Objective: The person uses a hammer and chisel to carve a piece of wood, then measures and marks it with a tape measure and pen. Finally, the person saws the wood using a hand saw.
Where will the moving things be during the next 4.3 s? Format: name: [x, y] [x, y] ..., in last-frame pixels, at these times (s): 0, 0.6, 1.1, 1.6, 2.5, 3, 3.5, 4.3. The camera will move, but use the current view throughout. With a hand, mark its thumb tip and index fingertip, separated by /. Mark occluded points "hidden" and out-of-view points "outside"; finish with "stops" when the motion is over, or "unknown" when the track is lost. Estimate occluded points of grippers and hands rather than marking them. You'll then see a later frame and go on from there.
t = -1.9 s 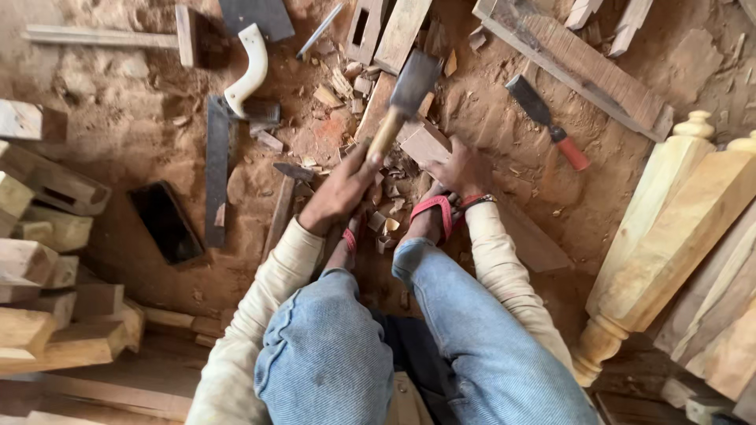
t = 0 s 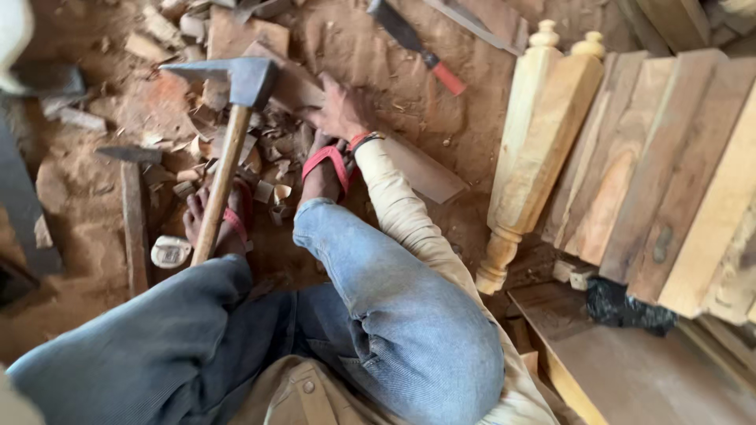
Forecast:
adze with wooden handle: [235, 132] [235, 132] [235, 132] [235, 132] [201, 141] [216, 140] [216, 135] [215, 118]
flat reddish wooden plank: [360, 128] [364, 126] [368, 129] [369, 132] [349, 127] [359, 122] [359, 121] [358, 112]
right hand: [292, 111]/[318, 74] [302, 110]/[323, 75] [302, 110]/[326, 77] [303, 109]/[325, 84] [292, 121]/[318, 70] [303, 109]/[316, 53] [311, 105]/[318, 90] [294, 173]/[302, 162]

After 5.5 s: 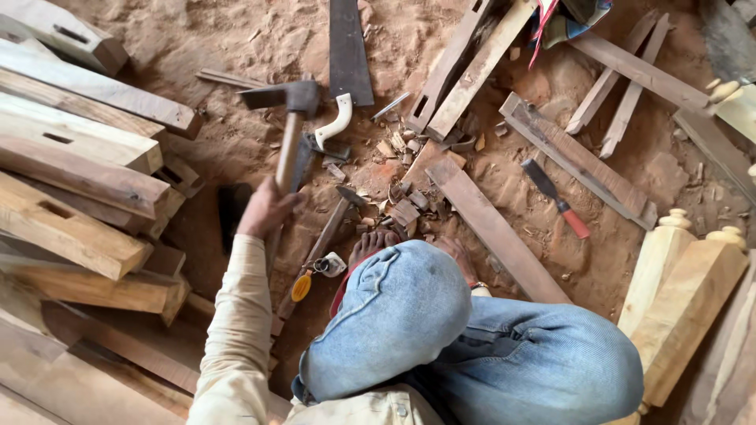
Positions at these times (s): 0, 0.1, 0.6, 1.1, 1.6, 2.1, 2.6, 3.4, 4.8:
adze with wooden handle: [292, 132] [273, 129] [280, 159] [289, 172] stops
blue and white tape measure: [333, 264] [333, 264] [333, 264] [333, 264] [335, 264] [336, 264] [357, 240] [502, 210] [482, 179]
pen: [391, 106] [391, 106] [391, 106] [391, 106] [391, 106] [391, 106] [391, 106] [403, 98] [432, 233]
left hand: [301, 194]/[281, 187] [288, 187]/[267, 183] [295, 217]/[272, 201] [298, 262]/[284, 238] [324, 276]/[324, 261] [328, 276]/[333, 253] [358, 252]/[348, 233] [383, 112]/[393, 111] [423, 249]/[416, 246]
right hand: [419, 252]/[424, 240] [420, 251]/[425, 239] [428, 258]/[431, 246] [424, 260]/[428, 249] [423, 257]/[426, 247] [432, 260]/[434, 249] [426, 247]/[433, 231] [495, 227]/[480, 219] [470, 195]/[469, 184]

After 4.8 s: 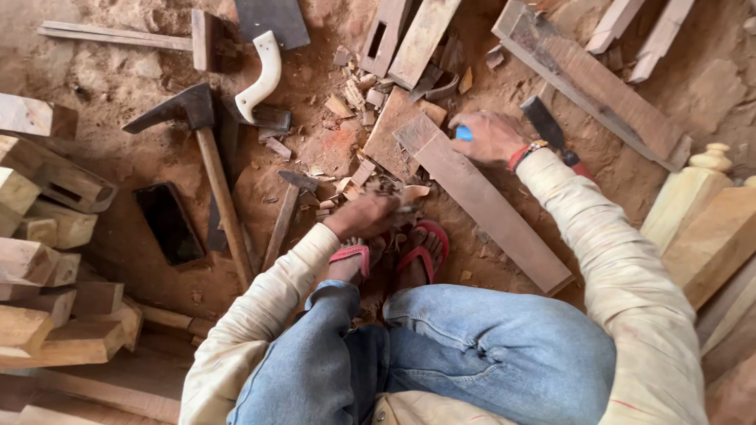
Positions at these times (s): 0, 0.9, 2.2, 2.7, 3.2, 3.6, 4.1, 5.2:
blue and white tape measure: [464, 133] [464, 142] [458, 120] [464, 113] [462, 114] [450, 130] [448, 132] [445, 136]
pen: [404, 209] hidden [386, 151] [364, 131] [371, 150] [398, 162] [393, 155] [401, 154]
left hand: [399, 217]/[392, 211] [417, 196]/[412, 189] [392, 166]/[387, 164] [375, 141]/[377, 158] [398, 147]/[394, 148] [420, 154]/[417, 150] [412, 146]/[413, 143] [418, 144]/[417, 140]
right hand: [452, 146]/[451, 128] [444, 150]/[447, 119] [447, 127]/[458, 121] [446, 110]/[467, 109] [445, 111]/[464, 108] [436, 120]/[452, 117] [444, 124]/[431, 123] [444, 128]/[433, 129]

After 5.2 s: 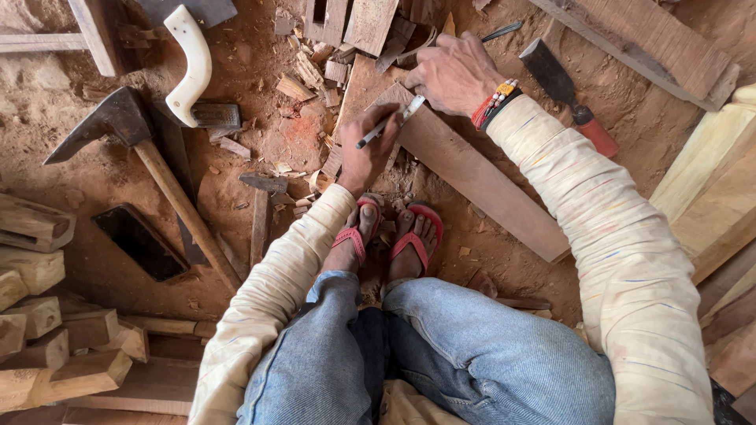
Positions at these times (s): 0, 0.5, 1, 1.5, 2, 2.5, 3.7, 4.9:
blue and white tape measure: [429, 91] [428, 92] [416, 79] [415, 82] [414, 81] [414, 82] [415, 83] [396, 220]
pen: [374, 132] [369, 130] [337, 132] [352, 125] [353, 124] [356, 123] [349, 123] hidden
left hand: [396, 112]/[395, 103] [390, 115]/[391, 106] [364, 108]/[365, 98] [377, 107]/[378, 97] [378, 106]/[378, 98] [379, 104]/[379, 97] [372, 101]/[373, 95] [357, 181]/[363, 140]
right hand: [427, 83]/[414, 85] [422, 82]/[413, 82] [403, 75]/[403, 72] [404, 78]/[402, 73] [405, 80]/[404, 74] [405, 80]/[407, 73] [404, 81]/[408, 72] [403, 168]/[409, 152]

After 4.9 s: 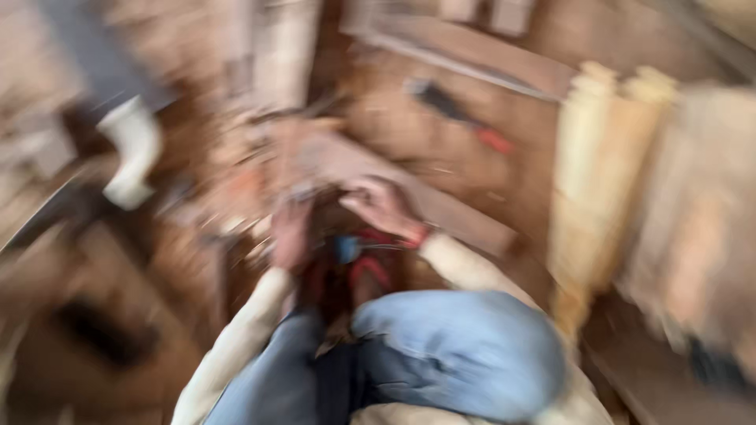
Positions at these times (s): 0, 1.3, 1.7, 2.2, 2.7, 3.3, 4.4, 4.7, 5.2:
flat reddish wooden plank: [413, 195] [429, 82] [324, 64] [317, 99] stops
blue and white tape measure: [346, 248] [346, 248] [346, 248] [340, 244] [355, 205] [351, 201] [390, 188] stops
pen: hidden [316, 214] [277, 212] [299, 194] [316, 207] [316, 208] [289, 172] stops
left hand: [311, 231]/[307, 192] [337, 203]/[331, 191] [299, 195]/[301, 193] [300, 170]/[292, 162] [316, 191]/[319, 174] [328, 203]/[322, 191] [304, 171]/[293, 170] stops
right hand: [341, 201]/[345, 187] [455, 49]/[463, 35] [362, 68]/[361, 38] [346, 261]/[342, 225] [363, 207]/[351, 200] [362, 200]/[347, 191] [381, 189]/[386, 187] stops

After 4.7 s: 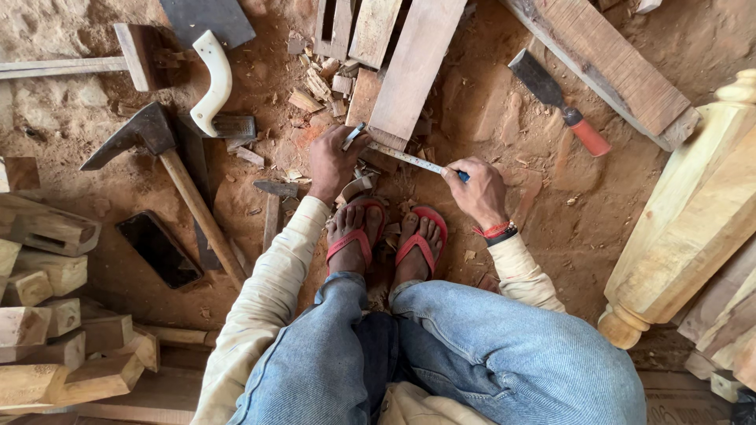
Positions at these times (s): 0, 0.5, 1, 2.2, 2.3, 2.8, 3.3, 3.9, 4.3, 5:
pen: [353, 136] [350, 133] [363, 137] [367, 145] [367, 146] [367, 145] [365, 139] [364, 147] stops
left hand: [369, 139]/[359, 132] [365, 135]/[356, 135] [389, 138]/[389, 136] [384, 152]/[388, 148] [384, 151]/[388, 147] [386, 151]/[389, 147] [391, 147]/[390, 141] stops

